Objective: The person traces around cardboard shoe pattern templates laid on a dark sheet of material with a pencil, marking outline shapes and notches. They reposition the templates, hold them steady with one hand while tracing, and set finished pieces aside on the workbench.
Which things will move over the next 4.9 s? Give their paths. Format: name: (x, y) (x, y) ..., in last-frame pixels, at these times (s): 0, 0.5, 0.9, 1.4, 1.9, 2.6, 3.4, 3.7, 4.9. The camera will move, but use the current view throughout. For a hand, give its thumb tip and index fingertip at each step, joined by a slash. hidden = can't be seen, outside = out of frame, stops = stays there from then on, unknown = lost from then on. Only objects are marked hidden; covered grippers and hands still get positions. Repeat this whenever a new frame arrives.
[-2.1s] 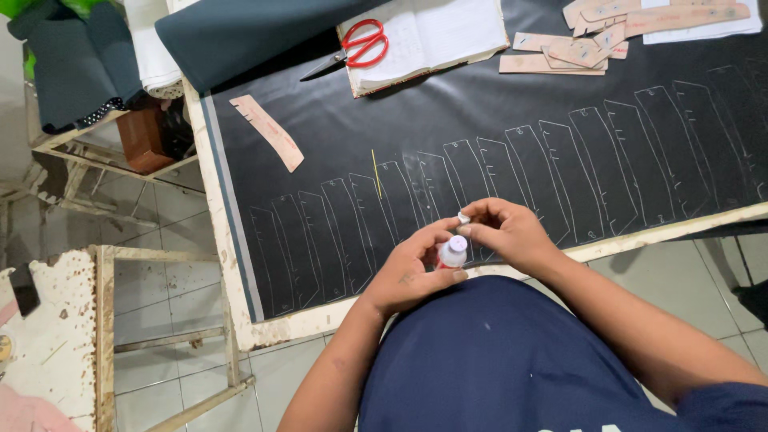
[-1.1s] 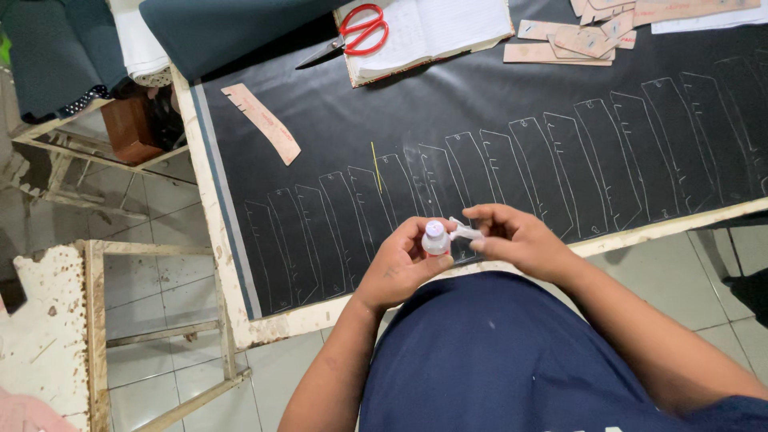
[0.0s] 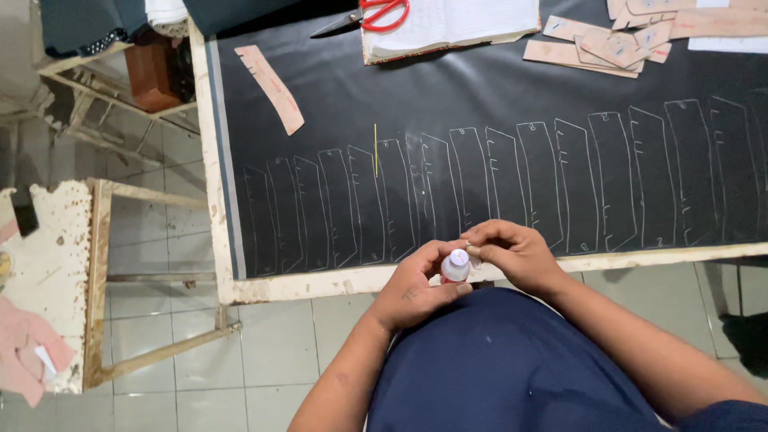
small white bottle with red label: (455, 266) (467, 276) (428, 275) (430, 243) (438, 205) (435, 201) (438, 208) (435, 210) (391, 250)
small white cloth scrap: (469, 246) (481, 249) (460, 260) (460, 228) (461, 204) (456, 205) (454, 213) (454, 212) (467, 213)
left hand: (465, 291)/(465, 251) (483, 298)/(474, 264) (445, 290)/(423, 263) (431, 255)/(418, 226) (432, 219)/(427, 188) (431, 212)/(426, 184) (435, 220)/(429, 194) (435, 222)/(427, 195) (411, 246)/(383, 231)
right hand: (476, 249)/(471, 241) (494, 254)/(482, 246) (476, 266)/(466, 256) (468, 231)/(455, 221) (471, 198)/(455, 197) (462, 196)/(446, 198) (461, 203)/(447, 205) (461, 202)/(445, 205) (472, 208)/(461, 207)

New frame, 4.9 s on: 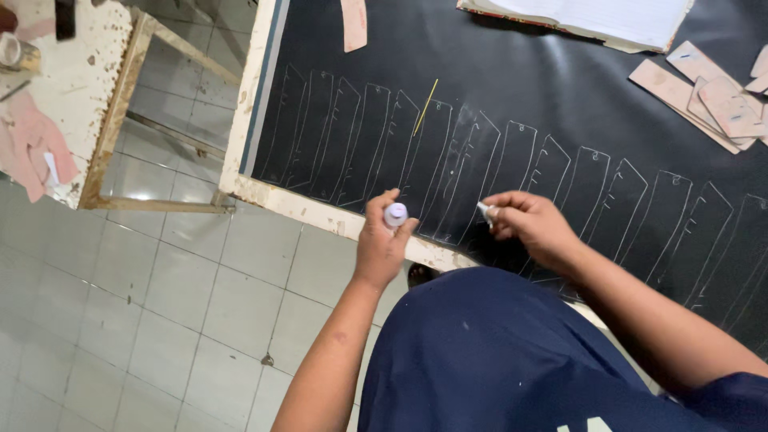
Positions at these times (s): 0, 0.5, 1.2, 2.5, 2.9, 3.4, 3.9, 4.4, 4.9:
small white cloth scrap: (485, 212) (483, 176) (480, 130) (452, 212) (446, 220) (483, 142) (482, 135) (474, 131) (503, 133)
left hand: (416, 221)/(396, 195) (402, 226)/(380, 205) (402, 227)/(379, 206) (402, 227)/(379, 204) (400, 226)/(378, 205) (400, 226)/(377, 202) stops
right hand: (492, 210)/(482, 204) (465, 207)/(463, 199) (483, 144)/(483, 138) (458, 219)/(456, 212) (455, 230)/(453, 219) (487, 150)/(494, 149) (484, 147)/(489, 142) (480, 137)/(483, 132) (507, 133)/(512, 131)

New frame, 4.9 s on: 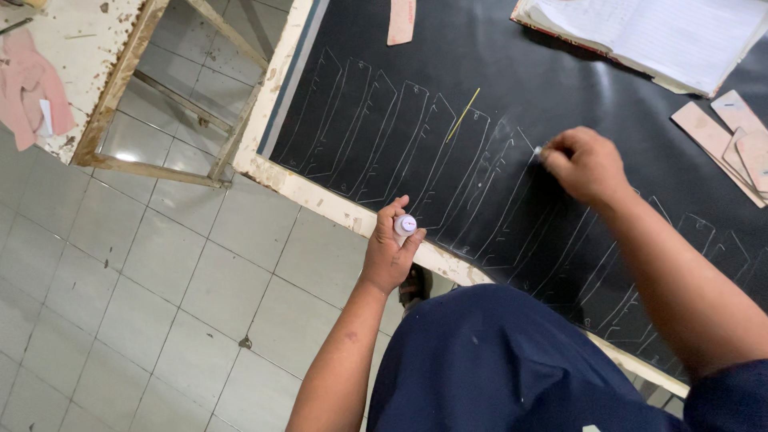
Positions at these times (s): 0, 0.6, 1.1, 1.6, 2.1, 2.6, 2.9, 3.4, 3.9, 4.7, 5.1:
small white cloth scrap: (539, 154) (495, 202) (472, 231) (468, 242) (468, 241) (488, 206) (512, 174) (499, 178) (504, 172) (564, 124) (487, 249)
right hand: (544, 154)/(548, 153) (498, 207)/(502, 202) (477, 240)/(475, 232) (474, 249)/(473, 239) (477, 248)/(475, 238) (491, 211)/(498, 209) (514, 179)/(518, 175) (506, 179)/(509, 176) (508, 177)/(513, 176) (570, 121)/(573, 125) (497, 248)/(486, 237)

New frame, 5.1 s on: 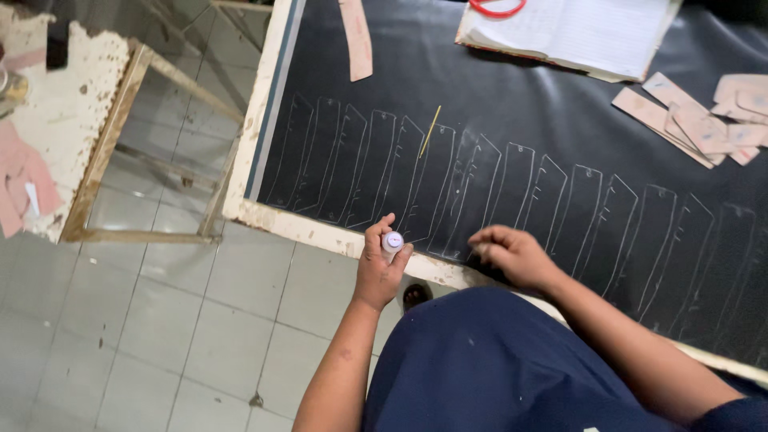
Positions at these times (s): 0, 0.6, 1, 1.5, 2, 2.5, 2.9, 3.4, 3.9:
small white bottle with red label: (391, 244) (381, 267) (387, 247) (270, 177) (88, 157) (38, 151) (35, 144) stops
small white cloth scrap: (476, 250) (440, 279) (406, 226) hidden hidden hidden hidden hidden hidden
left hand: (410, 248)/(389, 226) (394, 286)/(391, 253) (392, 265)/(400, 230) (283, 184)/(261, 159) (100, 148)/(82, 145) (47, 137)/(28, 141) (42, 128)/(4, 140) (71, 155)/(71, 161) (251, 154)/(253, 145)
right hand: (485, 246)/(473, 238) (447, 282)/(442, 275) (416, 233)/(414, 229) (324, 186)/(320, 170) (275, 166)/(276, 115) (278, 164)/(285, 117) (282, 165)/(284, 117) (273, 166)/(281, 135) (321, 152)/(344, 126)

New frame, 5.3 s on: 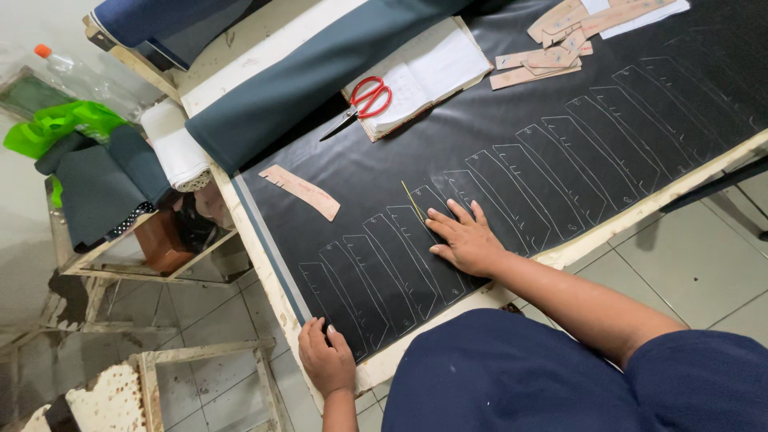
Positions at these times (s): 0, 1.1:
right hand: (433, 249)/(428, 220) (524, 178)/(531, 155)

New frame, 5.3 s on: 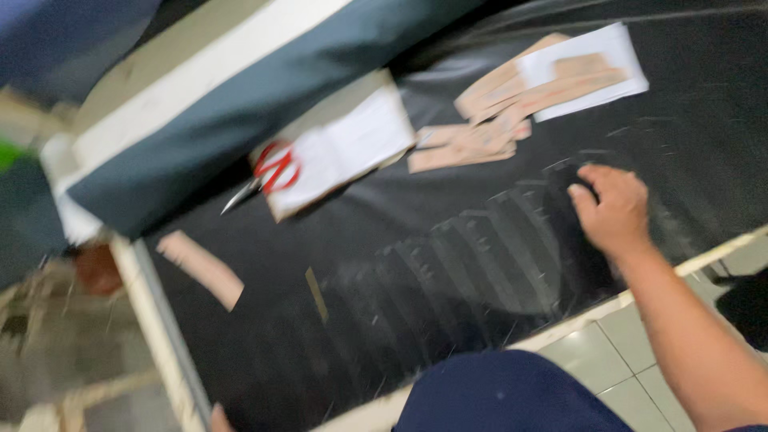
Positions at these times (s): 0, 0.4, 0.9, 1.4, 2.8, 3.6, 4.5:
black sheet with traced outlines: (456, 234) (456, 234) (441, 227) (436, 234) (392, 245) stops
thin yellow marking pencil: (317, 294) (317, 294) (317, 294) (317, 294) (317, 294) (305, 296) (192, 341)
curved notched cardboard template: (203, 268) (203, 268) (203, 268) (203, 268) (203, 268) (203, 268) (190, 302)
left hand: (225, 376)/(187, 395) (221, 415)/outside unknown
right hand: (573, 189)/(583, 173) (454, 293)/(456, 266) (637, 275)/(649, 275) (660, 247)/(664, 251) unknown

